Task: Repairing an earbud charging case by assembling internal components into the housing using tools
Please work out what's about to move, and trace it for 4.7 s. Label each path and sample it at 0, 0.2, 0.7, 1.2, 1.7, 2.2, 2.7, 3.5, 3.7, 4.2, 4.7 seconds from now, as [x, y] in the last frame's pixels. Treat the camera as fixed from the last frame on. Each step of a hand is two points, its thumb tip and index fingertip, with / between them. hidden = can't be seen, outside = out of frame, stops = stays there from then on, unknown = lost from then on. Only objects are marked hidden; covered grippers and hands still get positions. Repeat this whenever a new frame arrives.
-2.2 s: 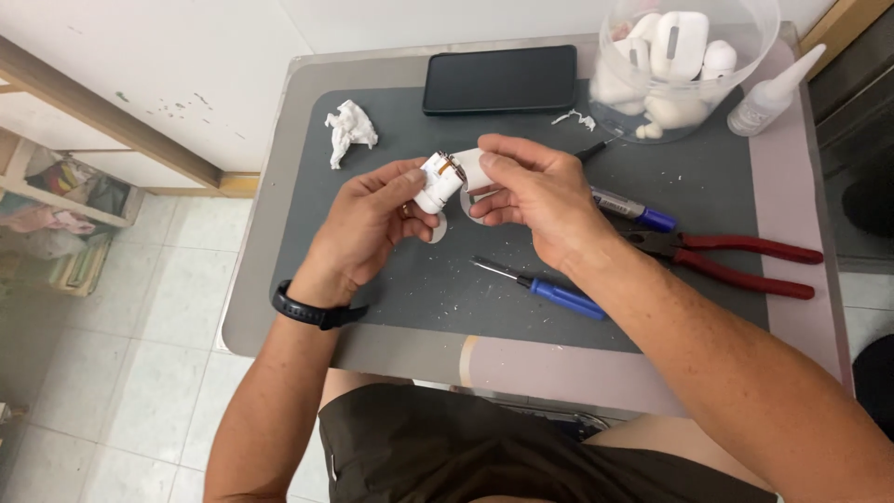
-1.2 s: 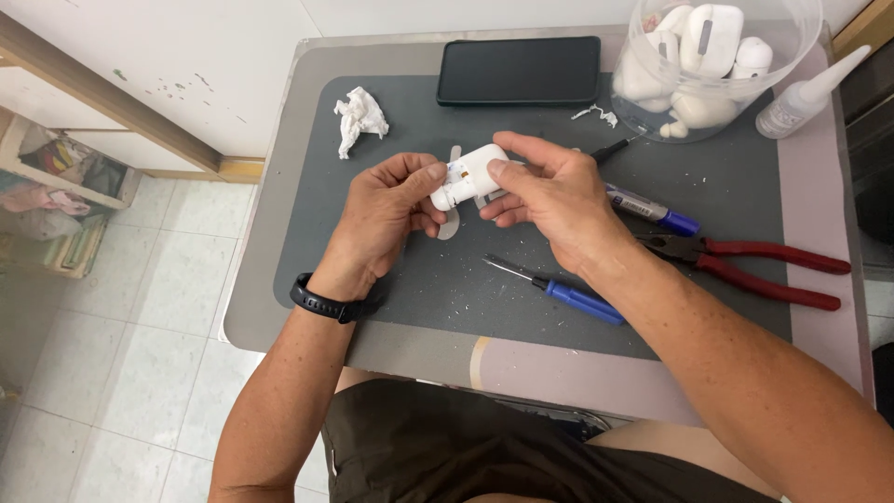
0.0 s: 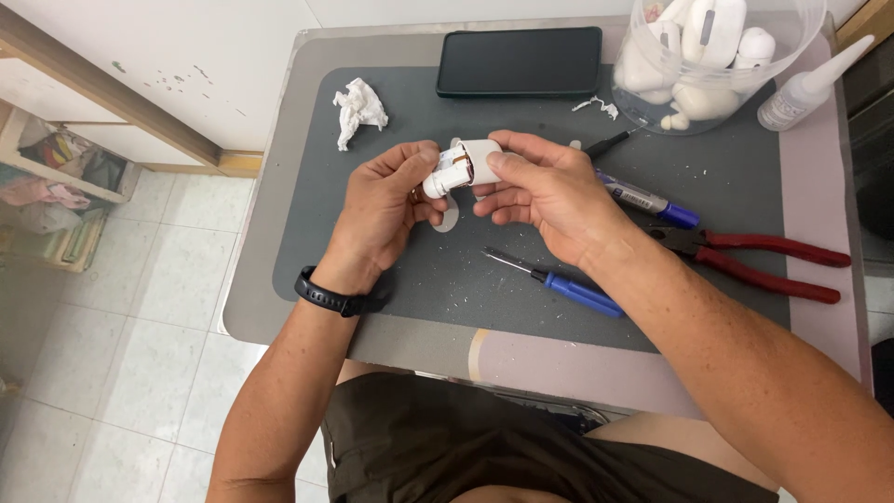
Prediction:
white earbud case outer shell: [483, 161] [483, 159] [479, 162] [485, 154] [482, 174] [479, 178] [466, 198] [472, 197] [472, 193] [464, 200] [463, 208]
white earbud case inner assembly with lid: [447, 173] [446, 172] [440, 175] [459, 167] [466, 167] [476, 143] [465, 169] [474, 168] [475, 165] [482, 179] [492, 209]
blue-handled flat screwdriver: [562, 285] [562, 285] [562, 285] [562, 285] [562, 285] [562, 285] [562, 285] [562, 285] [562, 285] [543, 277] [538, 282]
left hand: [433, 151]/[443, 155] [434, 153]/[442, 154] [433, 155]/[441, 153] [438, 163]/[453, 137] [446, 150]/[469, 151] [491, 214]/[446, 127] [457, 216]/[460, 143] [471, 216]/[465, 146] [476, 216]/[464, 139] [466, 201]/[468, 148] [477, 212]/[498, 190]
right hand: [491, 159]/[488, 140] [491, 159]/[488, 137] [483, 171]/[486, 135] [503, 145]/[491, 126] [502, 148]/[473, 150] [487, 157]/[470, 135] [484, 219]/[462, 142] [477, 212]/[469, 145] [479, 186]/[467, 152] [527, 273]/[529, 266] [517, 249]/[500, 251]

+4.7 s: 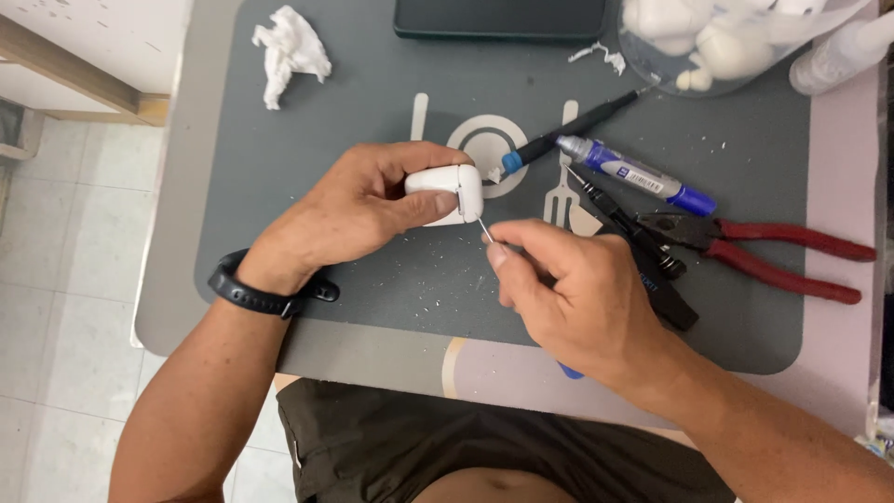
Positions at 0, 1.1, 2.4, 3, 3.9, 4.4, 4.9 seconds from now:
white earbud case outer shell: [434, 193] [444, 207] [447, 206] [441, 198] [436, 190] stops
white earbud case inner assembly with lid: [471, 193] [480, 207] [483, 208] [477, 202] [473, 188] stops
blue-handled flat screwdriver: [531, 296] [534, 310] [549, 313] [553, 310] [518, 306] stops
left hand: [453, 198]/[478, 168] [465, 218]/[483, 203] [468, 218]/[488, 193] [463, 207]/[483, 166] [459, 188]/[475, 154] stops
right hand: [503, 248]/[482, 249] [493, 239]/[497, 279] [493, 236]/[492, 277] [508, 231]/[493, 256] [485, 246]/[507, 282] [486, 244]/[516, 282] [483, 241]/[521, 277]

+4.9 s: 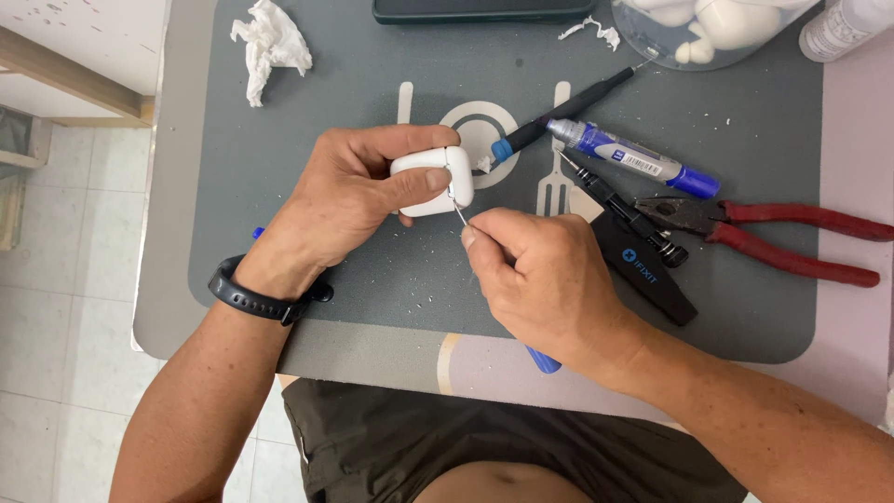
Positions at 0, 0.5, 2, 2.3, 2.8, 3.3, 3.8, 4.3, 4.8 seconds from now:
white earbud case outer shell: [419, 182] [418, 180] [437, 191] [440, 194] [440, 194] [440, 193] [432, 181] stops
white earbud case inner assembly with lid: [460, 176] [458, 173] [475, 193] [477, 195] [478, 196] [478, 195] [471, 178] stops
blue-handled flat screwdriver: [508, 296] [503, 294] [539, 270] [549, 285] [552, 287] [551, 285] [548, 252] [529, 282] [528, 284]
left hand: [446, 177]/[460, 142] [444, 174]/[456, 138] [457, 203]/[480, 163] [460, 205]/[484, 164] [462, 203]/[487, 168] [461, 202]/[480, 159] [453, 187]/[468, 144] stops
right hand: [475, 231]/[515, 267] [473, 227]/[509, 265] [500, 211]/[480, 218] [498, 211]/[475, 229] [497, 207]/[506, 261] [496, 207]/[510, 256] [514, 189]/[527, 220] [492, 221]/[497, 238] [493, 217]/[508, 247]

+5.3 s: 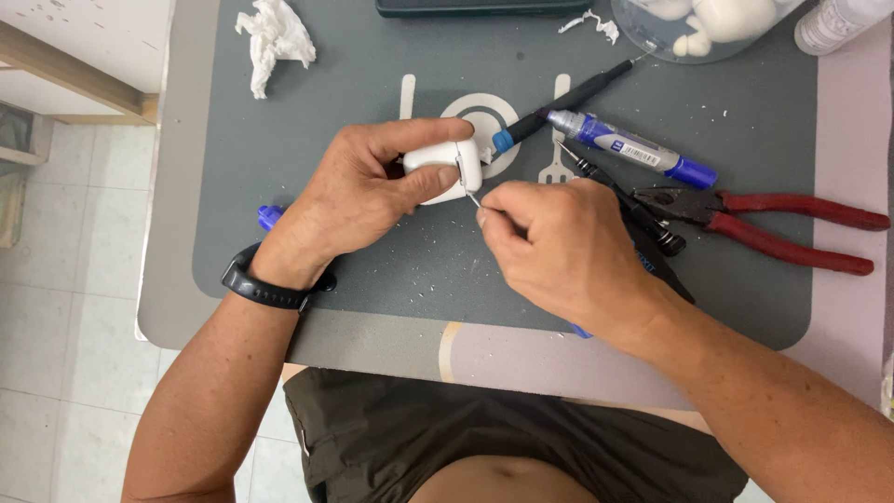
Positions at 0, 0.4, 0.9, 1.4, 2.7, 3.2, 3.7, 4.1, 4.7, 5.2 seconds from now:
white earbud case outer shell: [433, 168] [440, 175] [441, 174] [434, 168] [467, 186] [476, 201] [465, 193] [463, 199] [470, 206] [454, 171]
white earbud case inner assembly with lid: [471, 165] [477, 174] [479, 173] [472, 166] [468, 150] [477, 168] [459, 151] [457, 160] [467, 173] [448, 125]
blue-handled flat screwdriver: [531, 270] [538, 260] [547, 266] [548, 259] [569, 277] [569, 277] [569, 277] hidden hidden hidden
left hand: [455, 175]/[471, 132] [461, 184]/[480, 141] [464, 184]/[484, 143] [456, 174]/[472, 128] [459, 204]/[461, 121] [472, 224]/[466, 140] [466, 223]/[447, 134] [464, 223]/[451, 135] [473, 235]/[454, 149] [448, 217]/[426, 95]
right hand: [495, 206]/[500, 230] [495, 187]/[495, 226] [495, 188]/[495, 228] [498, 168]/[492, 192] [471, 189]/[472, 111] [495, 185]/[502, 173] [475, 201]/[458, 117] [475, 191]/[460, 131] [481, 194]/[469, 145] [478, 207]/[455, 88]

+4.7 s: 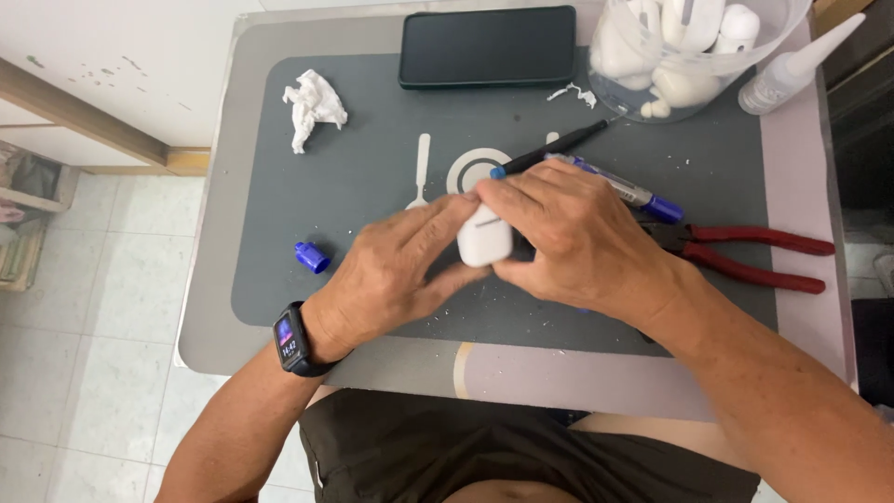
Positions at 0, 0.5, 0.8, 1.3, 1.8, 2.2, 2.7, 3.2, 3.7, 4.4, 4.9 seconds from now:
white earbud case outer shell: [485, 242] [473, 214] [468, 211] [443, 213] [493, 197] [476, 216] [463, 234] [465, 236] [468, 229] [460, 241] [462, 246]
white earbud case inner assembly with lid: [482, 215] [468, 178] [465, 179] [465, 186] [496, 163] [476, 183] [460, 197] [458, 207] [466, 200] [462, 209] [465, 217]
left hand: [488, 267]/[474, 196] [468, 250]/[451, 156] [465, 245]/[443, 161] [480, 243]/[460, 175] [500, 240]/[492, 182] [486, 246]/[452, 159] [439, 206]/[442, 168] [411, 182]/[444, 175] [446, 207]/[451, 174] [440, 203]/[446, 180] [439, 205]/[452, 192]
right hand: [493, 233]/[484, 193] [492, 243]/[474, 150] [483, 236]/[482, 146] [480, 239]/[456, 199] [514, 187]/[471, 162] [475, 233]/[453, 219] [467, 252]/[460, 233] [466, 263]/[458, 228] [472, 256]/[466, 239] [471, 252]/[464, 222] [463, 240]/[457, 221]

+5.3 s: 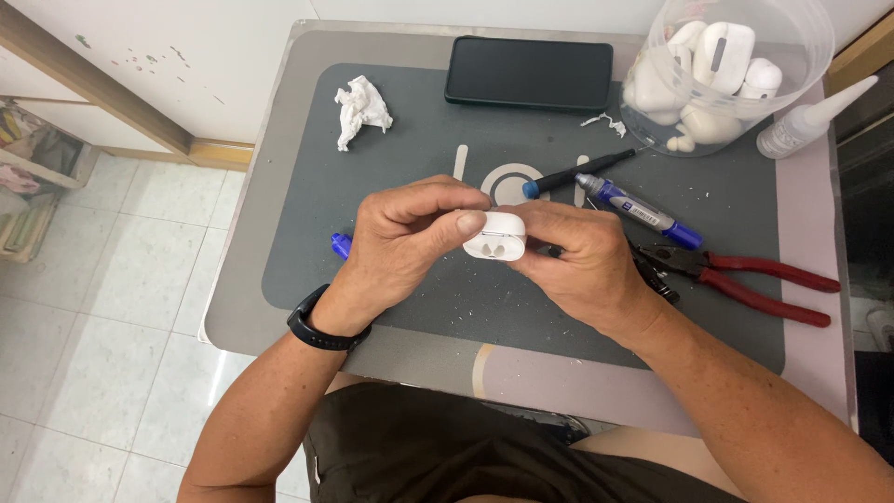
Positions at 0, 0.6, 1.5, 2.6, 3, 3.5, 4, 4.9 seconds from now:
white earbud case outer shell: [493, 247] [502, 239] [488, 247] [482, 247] [496, 233] [504, 225] [512, 210] [507, 232]
white earbud case inner assembly with lid: [500, 224] [505, 228] [491, 216] [486, 220] [499, 206] [510, 195] [505, 184] [496, 209]
left hand: [479, 211]/[492, 198] [495, 251]/[501, 219] [473, 198]/[472, 166] [471, 184]/[484, 223] [489, 214]/[500, 207] [506, 262]/[497, 167] [497, 238]/[493, 177] [505, 259]/[503, 185]
right hand: [496, 239]/[490, 221] [492, 257]/[492, 226] [496, 260]/[495, 244] [491, 258]/[493, 247] [494, 255]/[500, 250] [499, 250]/[494, 257] [498, 235]/[512, 186] [521, 200]/[506, 280]

